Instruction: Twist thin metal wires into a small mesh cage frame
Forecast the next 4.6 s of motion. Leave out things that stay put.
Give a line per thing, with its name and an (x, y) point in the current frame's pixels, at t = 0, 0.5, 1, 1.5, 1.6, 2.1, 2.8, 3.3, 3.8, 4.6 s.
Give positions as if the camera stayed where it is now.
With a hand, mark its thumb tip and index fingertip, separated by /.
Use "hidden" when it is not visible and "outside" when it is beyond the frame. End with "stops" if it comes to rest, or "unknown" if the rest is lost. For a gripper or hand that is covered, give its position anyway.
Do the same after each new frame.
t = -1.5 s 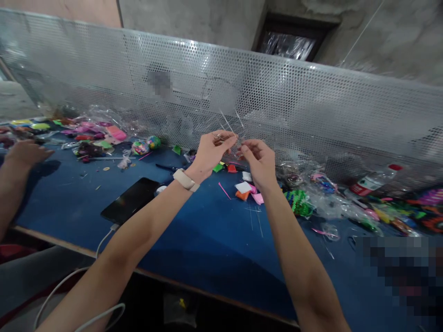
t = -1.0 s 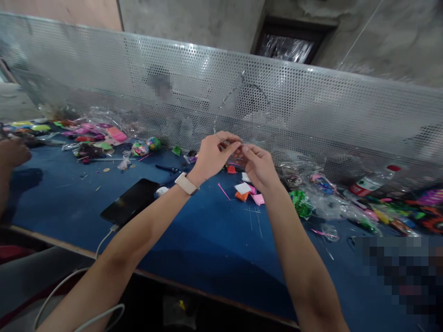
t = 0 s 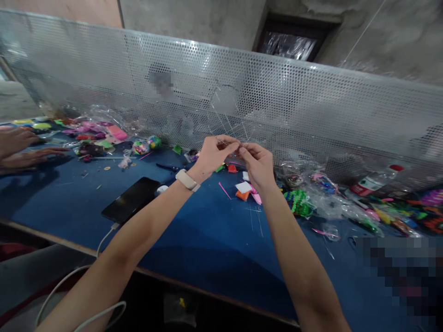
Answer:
round wire mesh frame: (227, 115) (224, 127) (252, 131) (260, 152) (260, 149) (235, 140) (227, 199) (226, 202) stops
left hand: (238, 144)/(239, 147) (240, 145)/(235, 150) (237, 145)/(238, 146) (232, 149)/(240, 150) (233, 150)/(240, 151) (236, 159)/(235, 161) (226, 197)/(222, 198) (225, 199)/(222, 197) (231, 204)/(223, 202) (230, 204)/(224, 202)
right hand: (238, 148)/(239, 148) (240, 148)/(240, 148) (239, 145)/(240, 149) (239, 145)/(242, 145) (238, 146)/(242, 144) (237, 158)/(239, 159) (231, 199)/(230, 199) (231, 199)/(232, 201) (236, 198)/(235, 206) (233, 200)/(235, 206)

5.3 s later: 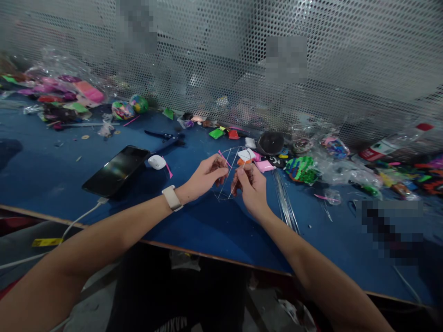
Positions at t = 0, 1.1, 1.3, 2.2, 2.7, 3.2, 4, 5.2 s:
round wire mesh frame: (228, 173) (228, 174) (227, 172) (228, 159) (220, 146) (217, 142) (217, 142) (223, 142)
left hand: (229, 167)/(225, 170) (222, 160)/(222, 171) (219, 159)/(220, 167) (219, 161)/(216, 160) (211, 151)/(207, 152) (211, 150)/(205, 151) (213, 148)/(205, 150) (220, 150)/(211, 152)
right hand: (237, 166)/(238, 174) (236, 166)/(237, 174) (249, 158)/(245, 165) (254, 184)/(256, 189) (255, 178)/(256, 179) (256, 185)/(256, 188) (244, 169)/(242, 169) (243, 167)/(238, 168)

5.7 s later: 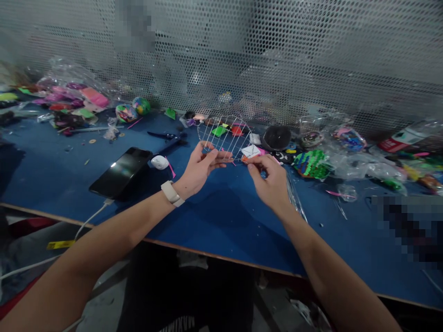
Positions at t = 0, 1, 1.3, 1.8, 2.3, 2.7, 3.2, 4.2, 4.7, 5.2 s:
round wire mesh frame: (224, 139) (226, 136) (227, 136) (226, 136) (226, 136) (226, 136) (227, 136) (224, 139) (218, 149) (223, 142)
left hand: (221, 147)/(213, 150) (222, 147)/(215, 149) (223, 146)/(214, 150) (223, 146)/(215, 149) (222, 147)/(215, 149) (222, 147)/(215, 149) (223, 147)/(215, 148) (231, 161)/(216, 147) (228, 163)/(219, 152) (232, 157)/(226, 156)

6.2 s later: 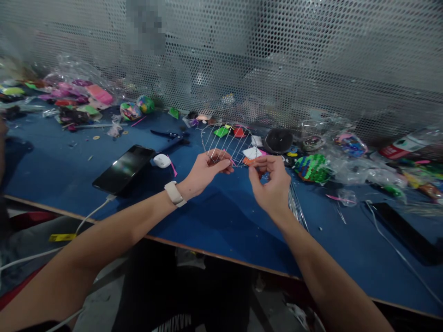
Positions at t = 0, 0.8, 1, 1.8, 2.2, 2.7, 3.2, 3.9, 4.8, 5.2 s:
thin metal wire strand: (248, 166) (246, 163) (246, 163) (249, 163) (249, 164) (248, 165) (251, 165) (258, 162) stops
right hand: (251, 167)/(255, 163) (251, 165)/(265, 164) (249, 165)/(265, 164) (249, 164)/(265, 163) (249, 165)/(265, 159) (246, 166)/(262, 159) (250, 164)/(269, 154) (267, 156)/(266, 159) (263, 157)/(265, 158) (266, 156)/(263, 156)

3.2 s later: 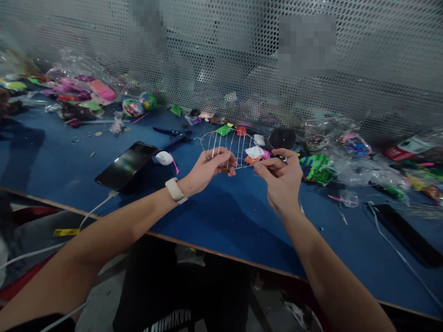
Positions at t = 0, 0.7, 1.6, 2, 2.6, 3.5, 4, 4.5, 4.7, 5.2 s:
round wire mesh frame: (228, 148) (234, 147) (235, 148) (235, 147) (234, 147) (241, 162) (242, 158) (246, 158) stops
thin metal wire strand: (253, 164) (261, 161) (262, 162) (262, 161) (262, 160) hidden hidden hidden hidden hidden
left hand: (235, 150)/(233, 162) (241, 157)/(241, 162) (238, 151)/(236, 165) (238, 151)/(234, 166) (236, 150)/(235, 165) (244, 166)/(235, 183) (240, 175)/(246, 173) (243, 174)/(238, 174) (245, 177)/(240, 173) (238, 179)/(243, 175)
right hand: (253, 163)/(272, 153) (270, 155)/(269, 158) (267, 156)/(268, 157) (269, 155)/(266, 155) (269, 155)/(272, 155) (237, 179)/(235, 185) (244, 174)/(238, 177) (245, 174)/(238, 175) stops

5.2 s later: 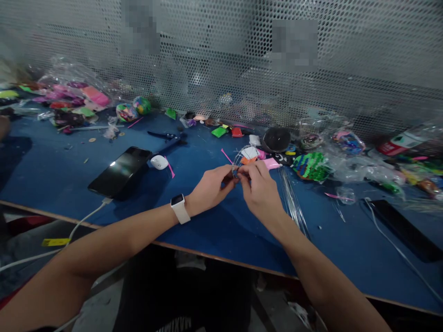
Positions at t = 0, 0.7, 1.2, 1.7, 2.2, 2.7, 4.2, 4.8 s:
round wire mesh frame: (244, 160) (243, 155) (239, 142) (236, 148) stops
left hand: (233, 181)/(239, 177) (236, 168)/(234, 167) (230, 156)/(225, 157) (229, 156)/(224, 163) (223, 157)/(223, 163) (233, 159)/(230, 163) (234, 161)/(222, 166) (236, 161)/(222, 167)
right hand: (241, 175)/(236, 175) (249, 169)/(245, 164) (260, 156)/(264, 159) (247, 164)/(258, 164) (252, 159)/(260, 156) (250, 161)/(261, 155) (257, 160)/(262, 155) (257, 162)/(266, 155)

